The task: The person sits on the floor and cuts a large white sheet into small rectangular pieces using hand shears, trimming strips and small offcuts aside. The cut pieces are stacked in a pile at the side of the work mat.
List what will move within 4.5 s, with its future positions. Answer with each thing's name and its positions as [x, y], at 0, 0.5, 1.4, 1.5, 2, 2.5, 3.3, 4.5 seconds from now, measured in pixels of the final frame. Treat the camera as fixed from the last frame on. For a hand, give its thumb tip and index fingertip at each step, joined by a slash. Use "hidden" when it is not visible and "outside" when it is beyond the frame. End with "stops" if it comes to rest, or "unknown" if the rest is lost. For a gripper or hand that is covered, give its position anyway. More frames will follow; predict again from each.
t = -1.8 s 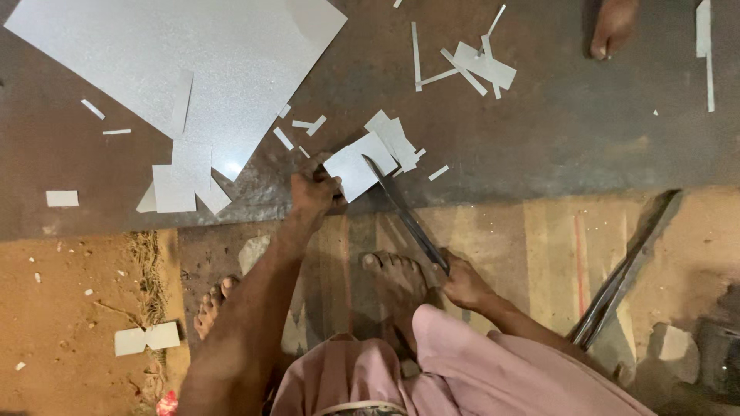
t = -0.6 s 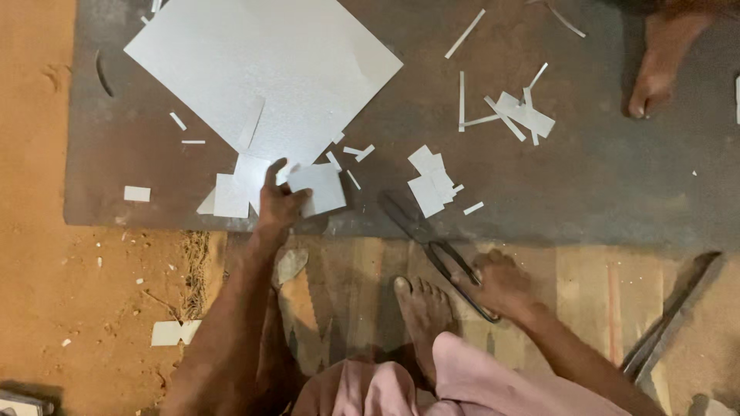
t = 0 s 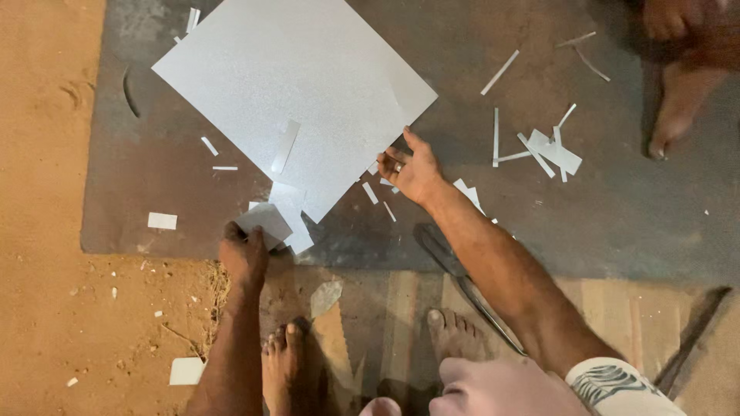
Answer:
black hand shears: [460, 277] [460, 277] [460, 277] [460, 277] [460, 277] [460, 277] [460, 277] [482, 284]
large white sheet: [296, 92] [296, 92] [436, 53] [463, 73] [431, 177] [433, 173] [436, 171] [434, 117]
small white rectangular piece: [264, 224] [275, 224] [267, 219] [242, 213] [346, 252] [356, 254] [363, 255] hidden
left hand: [258, 228]/[249, 228] [267, 227]/[257, 228] [250, 216]/[250, 214] [229, 217]/[228, 213] [327, 255]/[320, 255] [340, 273]/[341, 267] [364, 254]/[359, 243] [393, 211]/[377, 198]
right hand: [405, 128]/[395, 145] [387, 123]/[389, 128] [548, 73]/[547, 46] [598, 81]/[593, 66] [434, 226]/[433, 206] [388, 273]/[370, 251] [392, 274]/[378, 251] [503, 356]/[497, 325]

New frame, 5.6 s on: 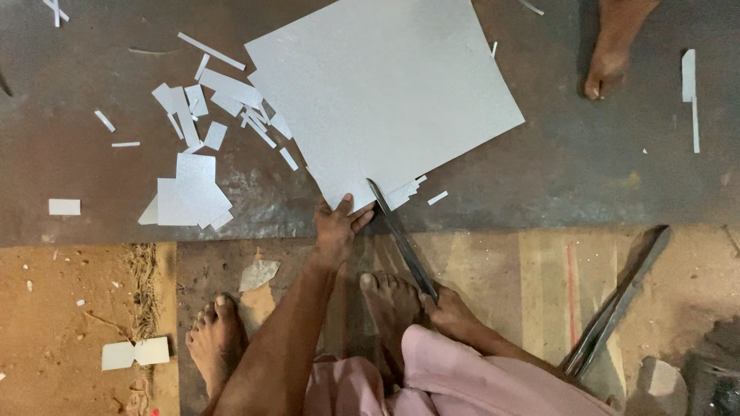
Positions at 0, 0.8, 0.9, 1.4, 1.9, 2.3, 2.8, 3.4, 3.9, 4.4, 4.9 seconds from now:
black hand shears: [402, 243] [405, 244] [406, 238] [405, 239] [403, 227] [399, 222] [391, 209] [386, 198] [382, 197] [368, 191] [364, 171]
large white sheet: [382, 95] [389, 99] [396, 104] [399, 107] [412, 115] [417, 126] [419, 140] [425, 139] [425, 141] [413, 137] [426, 144]
long white strip: hidden hidden hidden hidden hidden hidden [351, 189] [351, 190] [345, 190] [334, 181] [341, 186]
left hand: [349, 196]/[341, 188] [356, 208]/[351, 202] [361, 213]/[357, 209] [366, 218]/[363, 220] [374, 228]/[378, 227] [377, 239]/[373, 232] [382, 244]/[387, 244] [384, 251]/[390, 250] [374, 248]/[386, 254] [358, 242]/[362, 243] [365, 248]/[374, 248]
right hand: [421, 294]/[418, 285] [420, 301]/[415, 292] [422, 295]/[421, 286] [419, 289]/[419, 265] [413, 273]/[409, 258] [406, 266]/[396, 260] [401, 254]/[393, 254] [391, 229]/[391, 227] [389, 219]/[383, 217] [385, 251]/[378, 234] [380, 207]/[374, 207]

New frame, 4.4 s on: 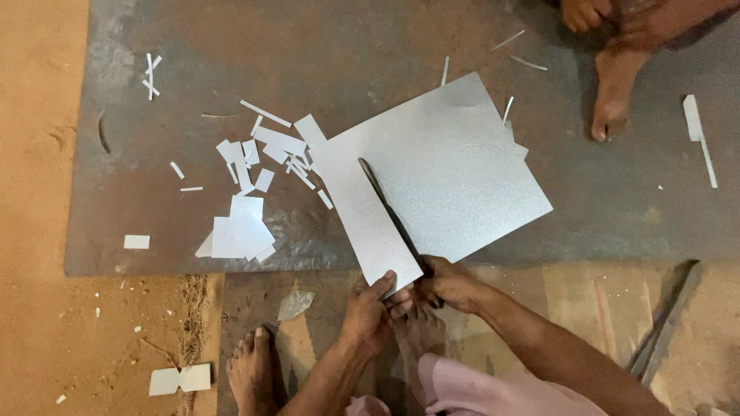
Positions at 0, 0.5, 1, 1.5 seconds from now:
black hand shears: [398, 225] [393, 209] [386, 193] [376, 190]
large white sheet: [437, 176] [448, 180] [473, 179] [473, 179]
long white strip: [365, 220] [372, 224] [373, 221] [431, 142]
left hand: [387, 275]/[391, 276] [395, 280]/[402, 281] [396, 281]/[403, 284] [385, 264]/[385, 255]
right hand: [412, 285]/[405, 269] [406, 245]/[401, 246] [397, 226]/[393, 226] [419, 242]/[406, 224]

